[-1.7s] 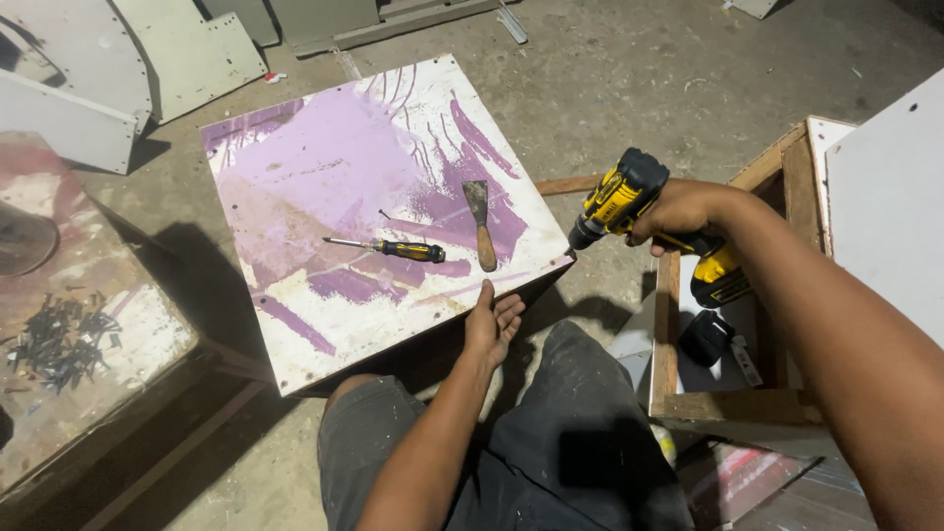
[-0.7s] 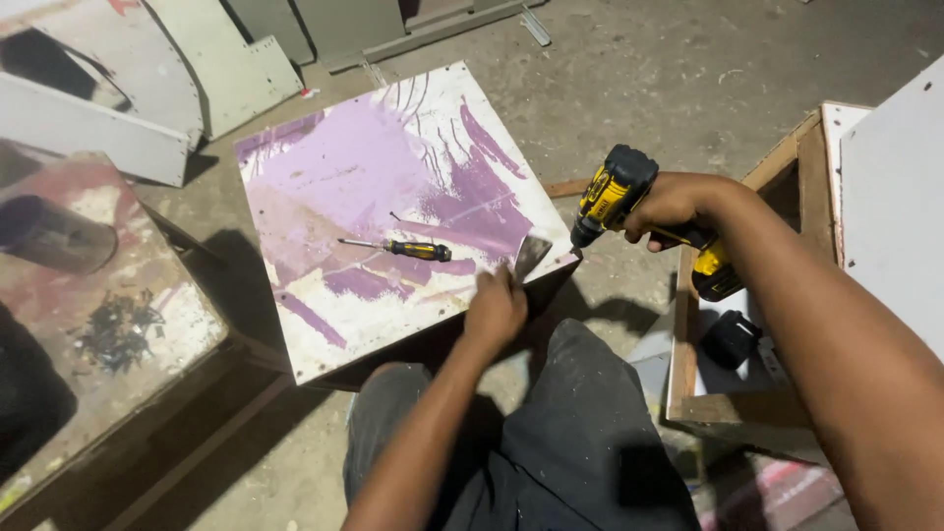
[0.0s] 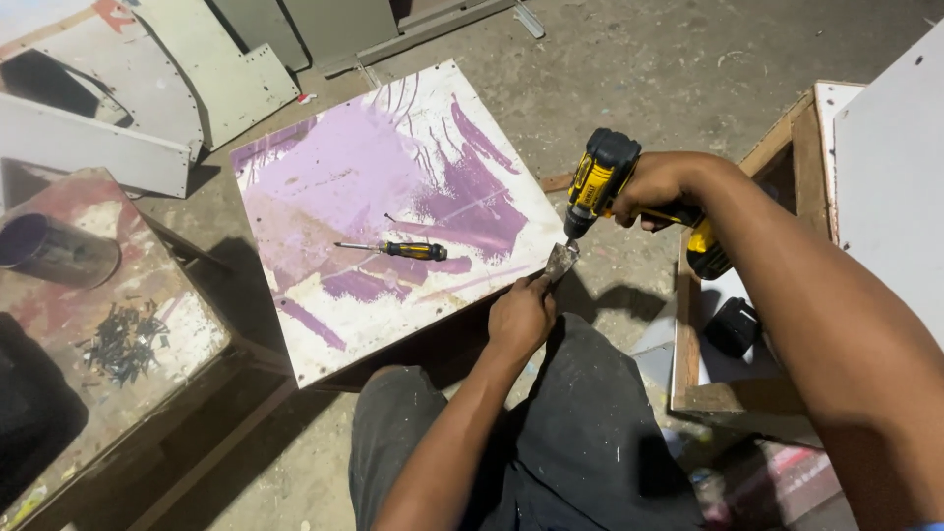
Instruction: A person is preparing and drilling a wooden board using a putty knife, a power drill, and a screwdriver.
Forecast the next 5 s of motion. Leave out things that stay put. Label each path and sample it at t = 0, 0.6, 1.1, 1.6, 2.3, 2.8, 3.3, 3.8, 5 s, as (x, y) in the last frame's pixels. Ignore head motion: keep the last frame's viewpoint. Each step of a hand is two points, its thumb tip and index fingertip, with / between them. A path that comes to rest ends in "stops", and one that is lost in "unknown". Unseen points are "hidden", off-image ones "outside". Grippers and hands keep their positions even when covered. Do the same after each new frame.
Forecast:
yellow and black cordless drill: (614, 183) (614, 171) (624, 170) (622, 173) (630, 167) (635, 168) (631, 167) (640, 166) (632, 173)
left hand: (547, 299)/(547, 283) (558, 282)/(555, 275) (548, 289)/(543, 283) (552, 292)/(549, 288) stops
right hand: (622, 221)/(624, 208) (619, 214)/(625, 203) (635, 213)/(635, 200) (633, 222)/(634, 207) (637, 217)/(640, 207) (643, 214)/(642, 200) (640, 213)/(640, 199) (641, 212)/(644, 196) (642, 222)/(642, 205)

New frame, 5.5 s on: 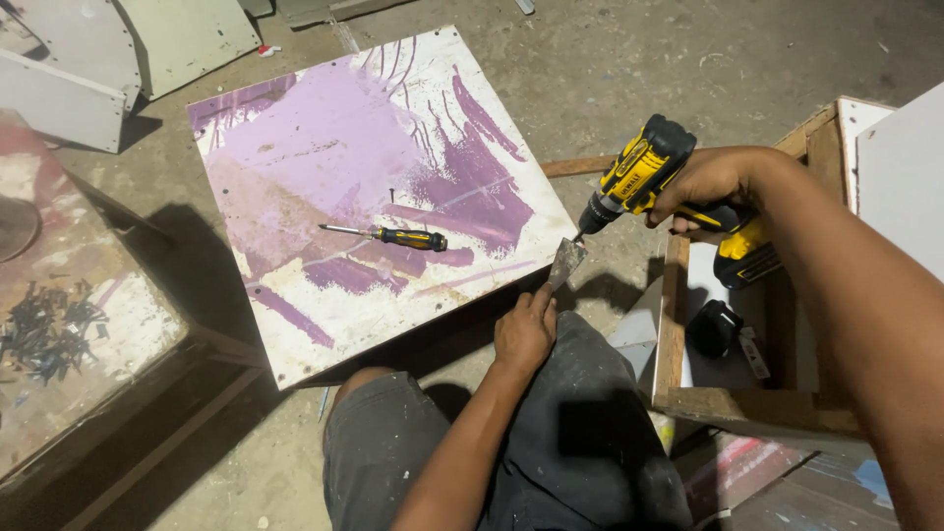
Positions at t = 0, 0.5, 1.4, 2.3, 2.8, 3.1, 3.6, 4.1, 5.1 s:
yellow and black cordless drill: (658, 177) (651, 174) (663, 170) (669, 178) (654, 182) (661, 184) (689, 142) (377, 159) (352, 170)
wooden-handled putty knife: (559, 274) (558, 274) (559, 272) (490, 224) (484, 222) (484, 222) (484, 222) (484, 222) (490, 229)
left hand: (550, 303)/(549, 289) (550, 304)/(548, 288) (550, 304)/(550, 287) (502, 250)/(478, 222) (578, 252)/(572, 245) (586, 247)/(580, 243) (492, 188)/(497, 198) (330, 254)/(321, 241) (435, 275)/(442, 268)
right hand: (658, 235)/(661, 219) (655, 224)/(654, 209) (665, 223)/(661, 206) (665, 220)/(667, 224) (659, 225)/(657, 225) (667, 226)/(653, 223) (677, 182)/(661, 160) (396, 190)/(362, 130) (475, 262)/(494, 234)

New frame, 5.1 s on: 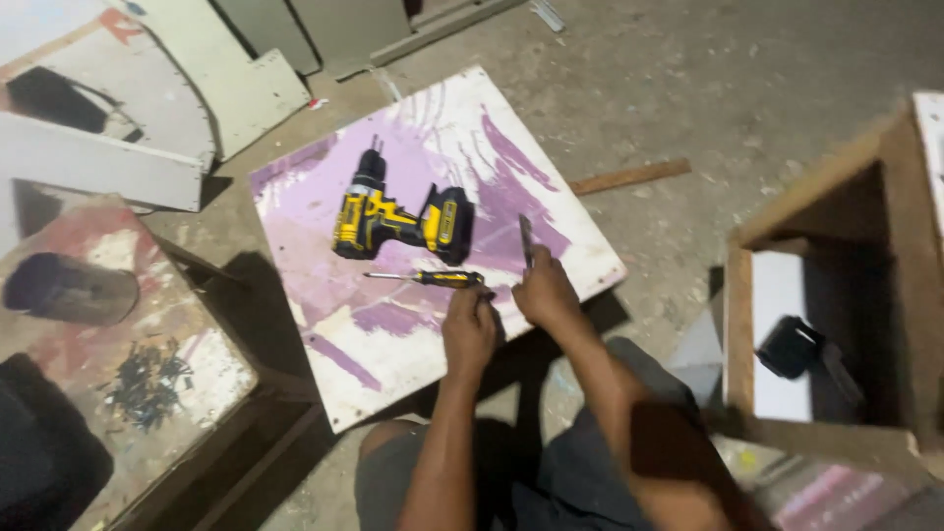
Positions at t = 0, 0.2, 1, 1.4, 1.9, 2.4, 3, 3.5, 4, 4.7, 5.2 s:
wooden-handled putty knife: (529, 254) (624, 243) (643, 280) (644, 273) (654, 269) (622, 248) (644, 237) (677, 248) (677, 235) (655, 268) (665, 264)
left hand: (480, 301)/(486, 293) (489, 309)/(498, 303) (578, 269)/(582, 284) (585, 269)/(586, 278) (590, 272)/(599, 280) stops
right hand: (518, 282)/(534, 253) (620, 257)/(624, 224) (621, 260)/(641, 256) (628, 257)/(633, 261) (626, 255)/(629, 268) (624, 257)/(631, 257) (650, 249)/(650, 245) (651, 260)/(638, 247) (648, 251)/(639, 249) (624, 252)/(627, 268) (626, 251)/(633, 266)

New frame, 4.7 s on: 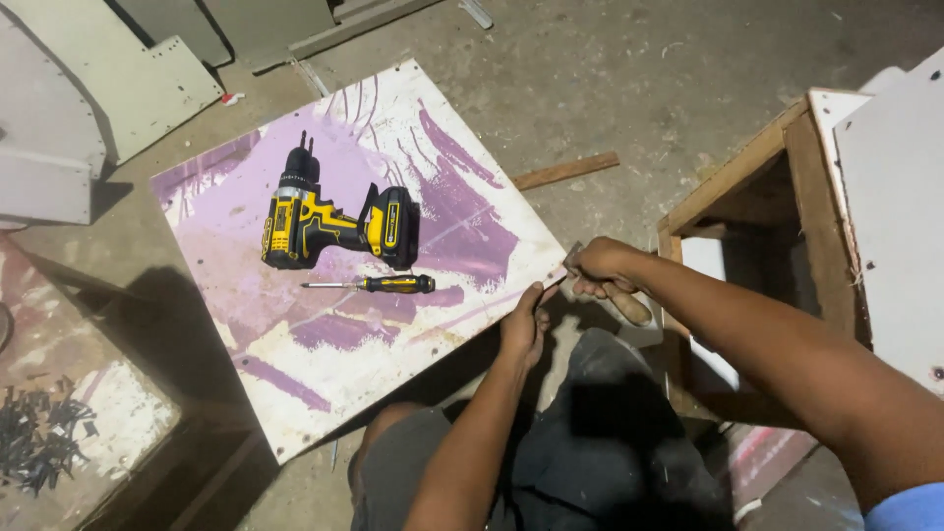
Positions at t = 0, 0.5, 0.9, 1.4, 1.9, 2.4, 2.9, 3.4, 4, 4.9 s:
wooden-handled putty knife: (602, 282) (612, 279) (615, 245) (589, 307) (620, 275) (618, 266) (599, 305) (578, 257) (598, 281) (578, 323)
left hand: (537, 284)/(542, 286) (540, 284)/(543, 288) (538, 289)/(542, 292) (537, 291)/(538, 294) (537, 290)/(542, 294) (538, 286)/(546, 290) (536, 292)/(548, 299) (538, 290)/(547, 296) (541, 288)/(551, 294) (527, 355)/(536, 360)
right hand: (571, 263)/(574, 278) (573, 262)/(581, 277) (573, 261)/(576, 266) (584, 255)/(578, 287) (591, 285)/(583, 264) (588, 271)/(588, 272) (573, 275)/(575, 291) (573, 262)/(573, 268) (571, 245)/(566, 266) (551, 293)/(556, 297)

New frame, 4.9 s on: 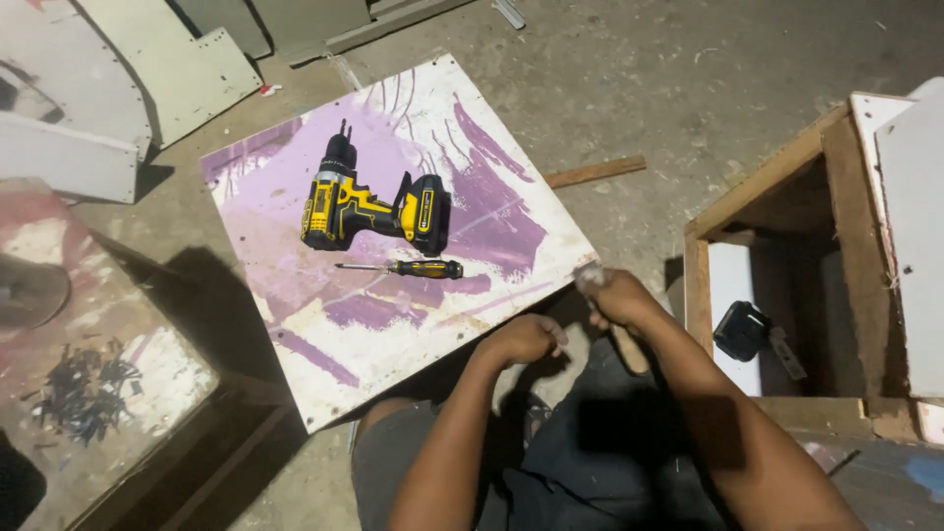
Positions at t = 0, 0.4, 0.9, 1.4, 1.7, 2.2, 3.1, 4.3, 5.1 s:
wooden-handled putty knife: (609, 316) (527, 242) (520, 237) stops
yellow and black screwdriver: (407, 268) (407, 268) (397, 253) (522, 291) (616, 335) (626, 335) (689, 251) (654, 225) (642, 247)
left hand: (555, 344)/(563, 350) (476, 315)/(481, 298) (385, 279)/(382, 275) (422, 268)/(420, 257) (517, 280)/(521, 270) (540, 286)/(545, 281) (609, 262)/(610, 256) (616, 248)/(614, 235) (625, 247)/(629, 237)
right hand: (584, 285)/(588, 290) (512, 250)/(510, 220) (441, 274)/(431, 251) (532, 293)/(523, 277) (623, 353)/(613, 326) (627, 362)/(622, 331) (672, 251)/(682, 232) (634, 213)/(632, 198) (641, 219)/(646, 213)

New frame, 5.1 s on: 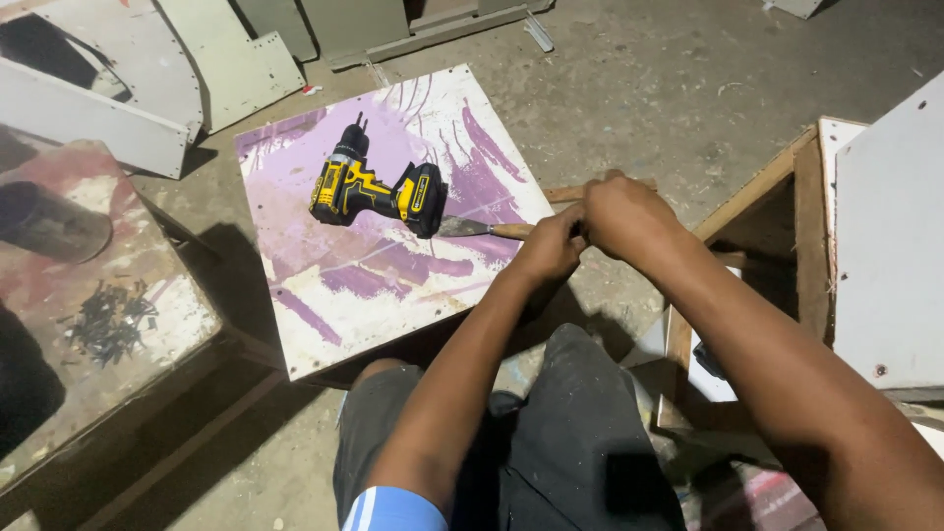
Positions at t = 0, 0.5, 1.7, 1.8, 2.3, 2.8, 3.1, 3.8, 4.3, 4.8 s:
yellow and black cordless drill: (373, 192) (373, 192) (384, 187) (386, 187) (445, 167) (708, 219) (671, 251) (664, 243) (671, 237) (624, 216)
yellow and black screwdriver: (580, 227) (580, 229) (403, 314) (402, 317) (433, 296) (500, 300) (505, 318) (505, 312) (506, 319) (510, 350)
left hand: (586, 240)/(590, 232) (585, 247)/(584, 225) (418, 285)/(410, 285) (416, 292)/(408, 287) (456, 277)/(442, 265) (520, 308)/(509, 291) (515, 333)/(511, 298) (512, 323)/(511, 288) (514, 328)/(499, 273) (523, 317)/(500, 274)
right hand: (598, 213)/(604, 208) (593, 210)/(617, 220) (389, 209)/(389, 186) (385, 203)/(383, 175) (449, 191)/(449, 144) (679, 253)/(696, 239) (655, 277)/(667, 265) (642, 270)/(659, 257) (657, 264)/(667, 251) (630, 248)/(635, 237)

